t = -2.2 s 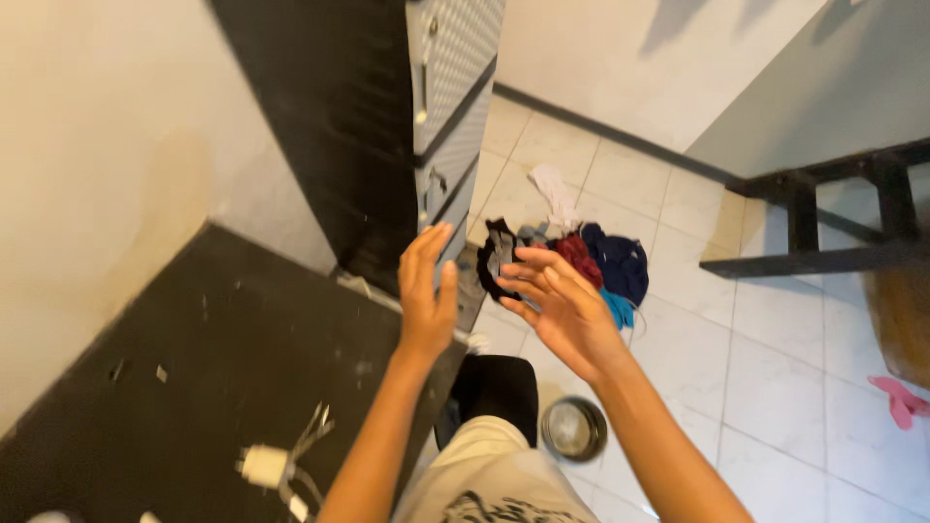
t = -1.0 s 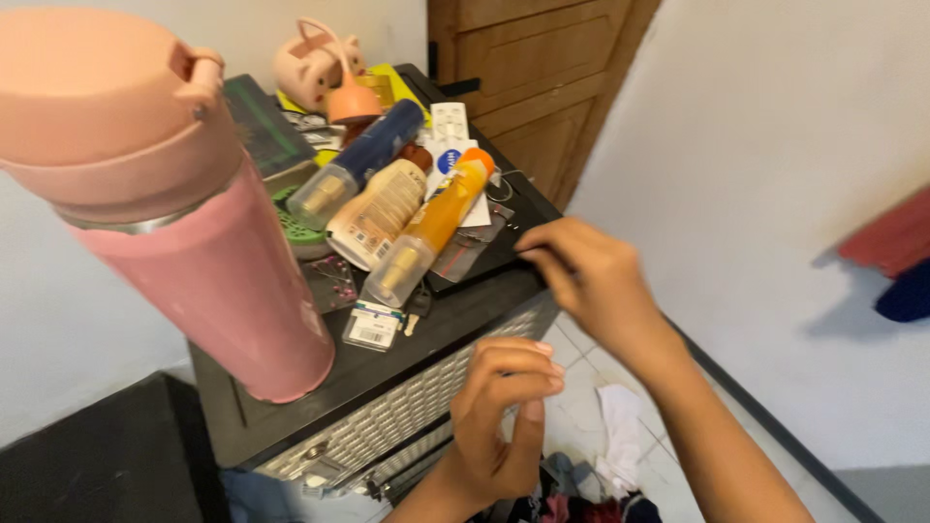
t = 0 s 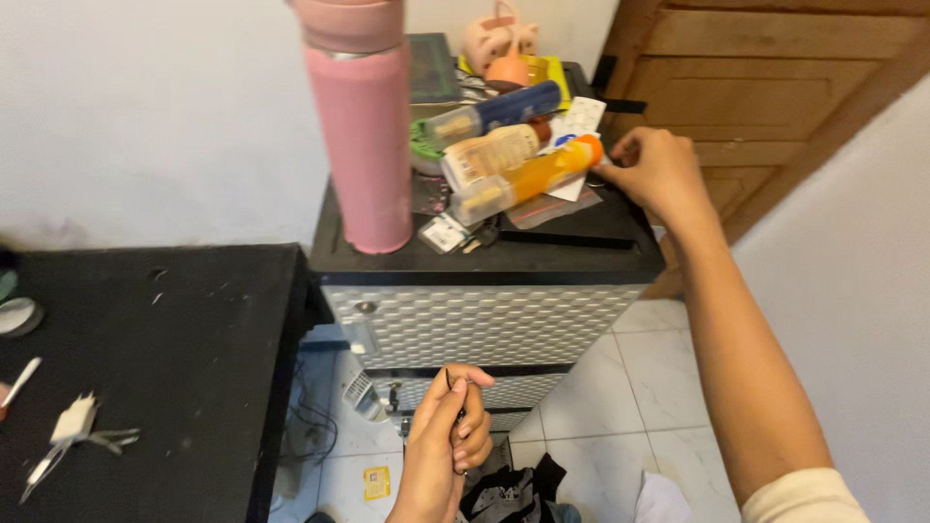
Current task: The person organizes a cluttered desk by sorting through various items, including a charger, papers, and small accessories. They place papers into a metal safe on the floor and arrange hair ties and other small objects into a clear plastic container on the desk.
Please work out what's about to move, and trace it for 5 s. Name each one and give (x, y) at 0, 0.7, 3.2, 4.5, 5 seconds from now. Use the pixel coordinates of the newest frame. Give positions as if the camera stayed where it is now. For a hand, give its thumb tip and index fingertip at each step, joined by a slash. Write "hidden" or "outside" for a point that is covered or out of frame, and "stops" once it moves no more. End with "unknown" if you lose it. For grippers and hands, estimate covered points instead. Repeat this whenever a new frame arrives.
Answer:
black beaded cord bracelet: (461, 413) (448, 445) hidden hidden hidden
thin hair tie with grey charm: (604, 169) (754, 88) hidden (413, 305) hidden
bunch of beaded jewelry and charms: hidden hidden (505, 140) (563, 290) (413, 437)
left hand: (459, 380)/(487, 384) (434, 411)/(458, 405) (247, 295)/(264, 313) (398, 350)/(437, 355) (388, 489)/(406, 498)
right hand: (599, 168)/(621, 156) (759, 106)/(775, 109) (513, 136)/(497, 128) (564, 291)/(548, 272) (393, 424)/(390, 434)

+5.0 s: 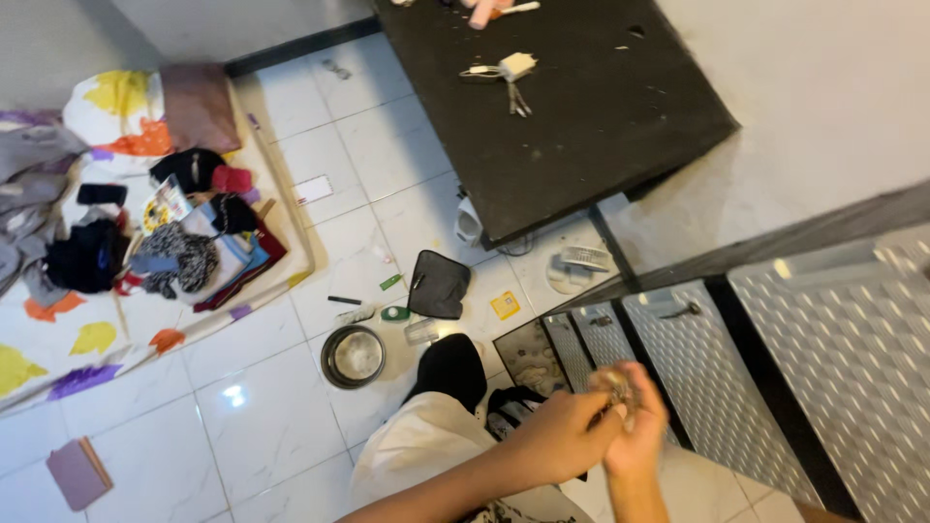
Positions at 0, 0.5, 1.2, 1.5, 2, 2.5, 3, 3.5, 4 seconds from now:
bunch of beaded jewelry and charms: (616, 391) (508, 241) (391, 80) outside outside outside stops
left hand: (618, 417)/(604, 431) (520, 296)/(504, 294) outside outside outside outside outside outside outside
right hand: (637, 375)/(625, 375) (521, 308)/(504, 300) (379, 25)/(377, 40) outside outside outside outside outside outside

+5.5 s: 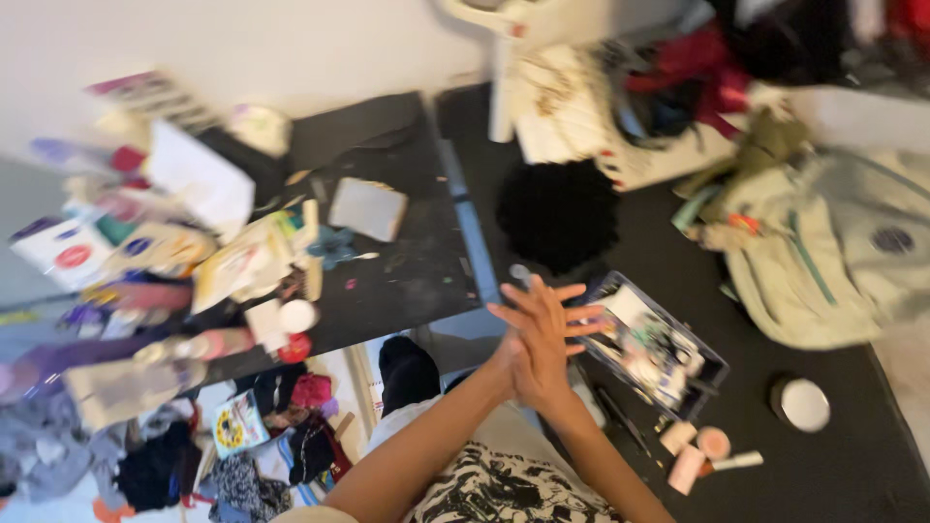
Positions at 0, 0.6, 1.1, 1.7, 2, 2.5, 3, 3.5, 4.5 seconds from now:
small square mirror: (368, 209) (368, 209) (368, 209) (368, 209) (368, 209) (368, 209) (368, 209) (368, 209) (355, 170)
blue flower hair clip: (333, 244) (333, 244) (333, 244) (333, 244) (333, 244) (333, 244) (333, 244) (333, 244) (332, 269)
small metal hair clip: hidden hidden hidden hidden (318, 287) (613, 291) hidden hidden hidden
left hand: (535, 297)/(567, 290) (115, 341)/(101, 323) (78, 310)/(71, 299) (103, 308)/(100, 300) (184, 280)/(187, 278) (415, 281)/(422, 284) (427, 310)/(432, 309) (342, 304)/(346, 300) (353, 295)/(321, 263)
right hand: (523, 339)/(511, 307) (352, 290)/(325, 245) (284, 291)/(246, 277) (320, 303)/(318, 296) (331, 286)/(331, 279) (612, 290)/(616, 288) (624, 323)/(632, 316) (455, 253)/(451, 216) (369, 208)/(385, 144)

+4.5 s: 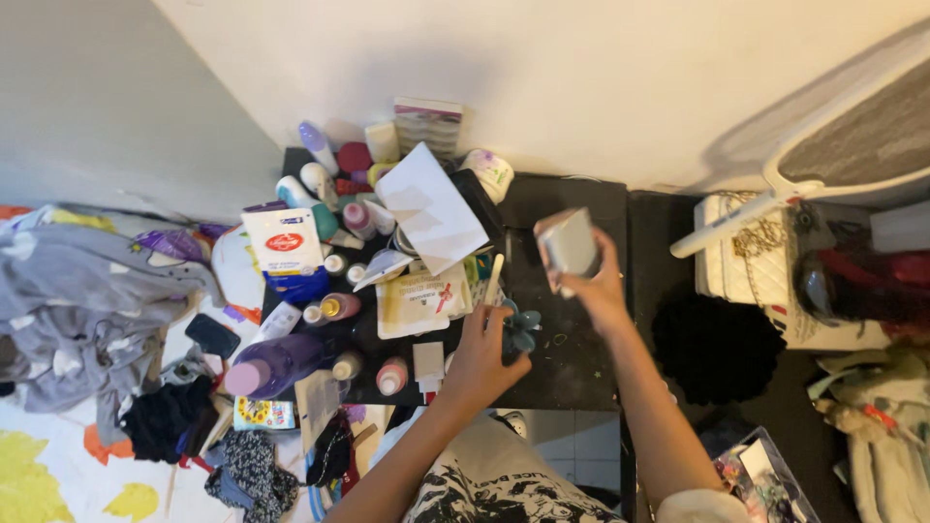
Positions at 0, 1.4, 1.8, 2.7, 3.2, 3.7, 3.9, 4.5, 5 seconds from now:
small square mirror: (568, 247) (433, 340) (438, 377) (436, 370) (454, 388) stops
blue flower hair clip: (517, 328) (352, 334) (385, 335) (413, 330) (440, 317) (420, 326) (423, 334) (425, 337) (426, 349)
left hand: (522, 360)/(507, 317) (375, 359)/(324, 326) (406, 364)/(360, 326) (428, 359)/(399, 317) (444, 352)/(427, 299) (424, 336)/(409, 300) (433, 335)/(424, 301) (428, 343)/(424, 317) (436, 344)/(433, 321)
right hand: (552, 281)/(587, 230) (448, 372)/(451, 302) (446, 401)/(446, 335) (446, 380)/(459, 323) (462, 300)/(451, 289) (432, 332)/(436, 303) (460, 328)/(463, 305) (515, 313)/(518, 310) (535, 304)/(528, 305)

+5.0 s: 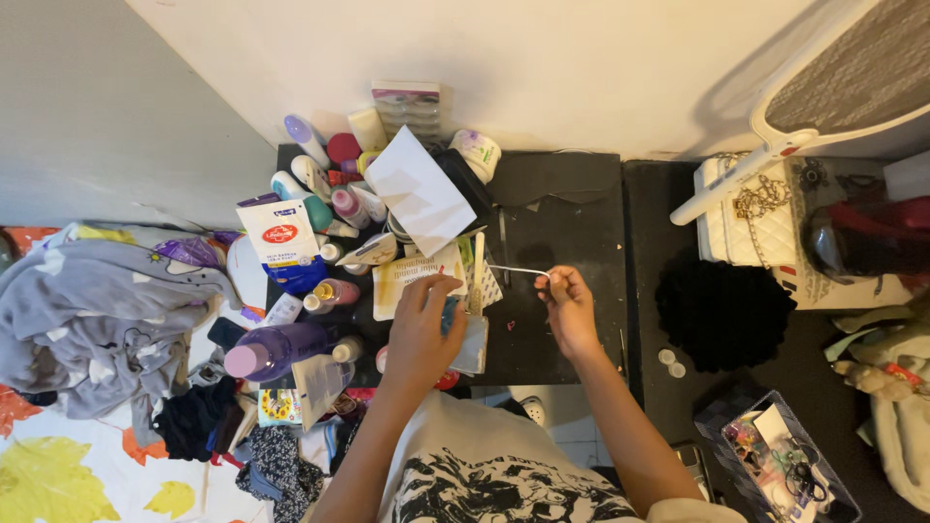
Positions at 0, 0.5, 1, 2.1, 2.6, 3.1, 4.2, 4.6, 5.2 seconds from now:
blue flower hair clip: (450, 311) hidden hidden hidden hidden hidden hidden (461, 276) (461, 276)
white cotton swab: (520, 270) (523, 276) (515, 312) (511, 313) (505, 319) (499, 320) hidden hidden (490, 280)
tiny pink earring: (510, 325) (510, 325) (510, 325) (510, 325) (530, 327) hidden hidden hidden hidden
small gold ring: (576, 304) (576, 304) (576, 304) (576, 304) (576, 304) (576, 304) (581, 314) (595, 317) (738, 374)
left hand: (460, 306)/(456, 284) (453, 301)/(451, 278) (476, 302)/(475, 284) (481, 285)/(482, 274) (481, 285)/(483, 274) (479, 293)/(481, 284) (504, 286)/(506, 277) (527, 277)/(537, 264) (471, 249)/(478, 228)
right hand: (554, 274)/(547, 276) (562, 272)/(554, 275) (519, 294)/(528, 285) (535, 322)/(535, 307) (514, 338)/(516, 323) (500, 330)/(505, 322) (563, 322)/(566, 317) (562, 325)/(569, 323) (636, 379)/(643, 378)

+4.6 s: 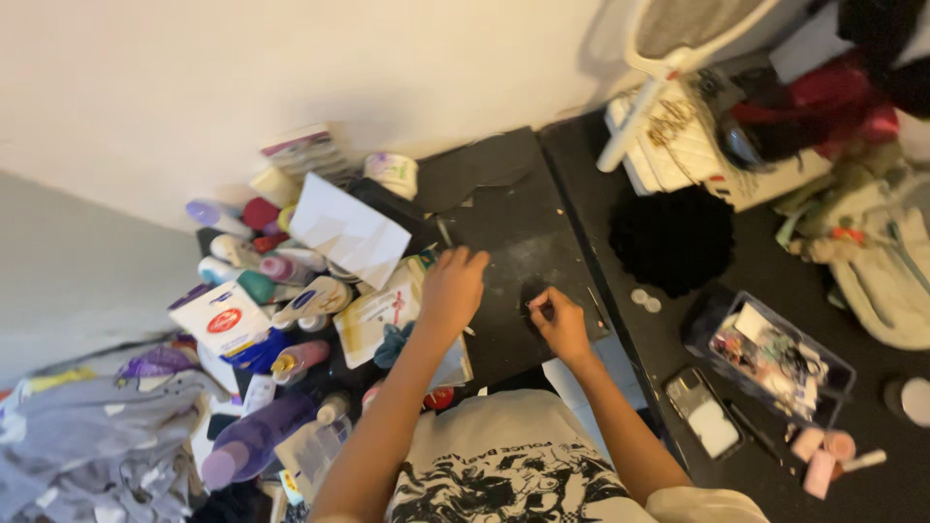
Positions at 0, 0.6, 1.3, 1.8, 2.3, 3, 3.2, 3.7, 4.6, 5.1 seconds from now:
tiny pink earring: hidden hidden hidden hidden hidden (904, 457) (859, 461) (776, 469) (836, 474) (865, 472)
small gold ring: (530, 307) (624, 325) (762, 382) (793, 439) (785, 413) hidden hidden hidden hidden hidden
white earring card: hidden hidden (709, 321) (709, 321) (724, 322) (711, 409) (692, 417) (677, 452) (702, 445) (724, 445)
left hand: (473, 282)/(478, 265) (423, 269)/(423, 246) (661, 299)/(665, 289) (705, 328)/(701, 318) (736, 325)/(730, 320) (763, 431)/(756, 415) (750, 443)/(747, 425) (710, 455)/(704, 449) (727, 439)/(725, 443) (741, 436)/(741, 440)
right hand: (533, 308)/(538, 303) (620, 331)/(625, 328) (767, 385)/(771, 386) (799, 445)/(800, 445) (786, 421)/(791, 418) (777, 437)/(774, 422) (756, 453)/(751, 448) (693, 467)/(691, 465) (726, 462)/(721, 457) (746, 462)/(739, 456)

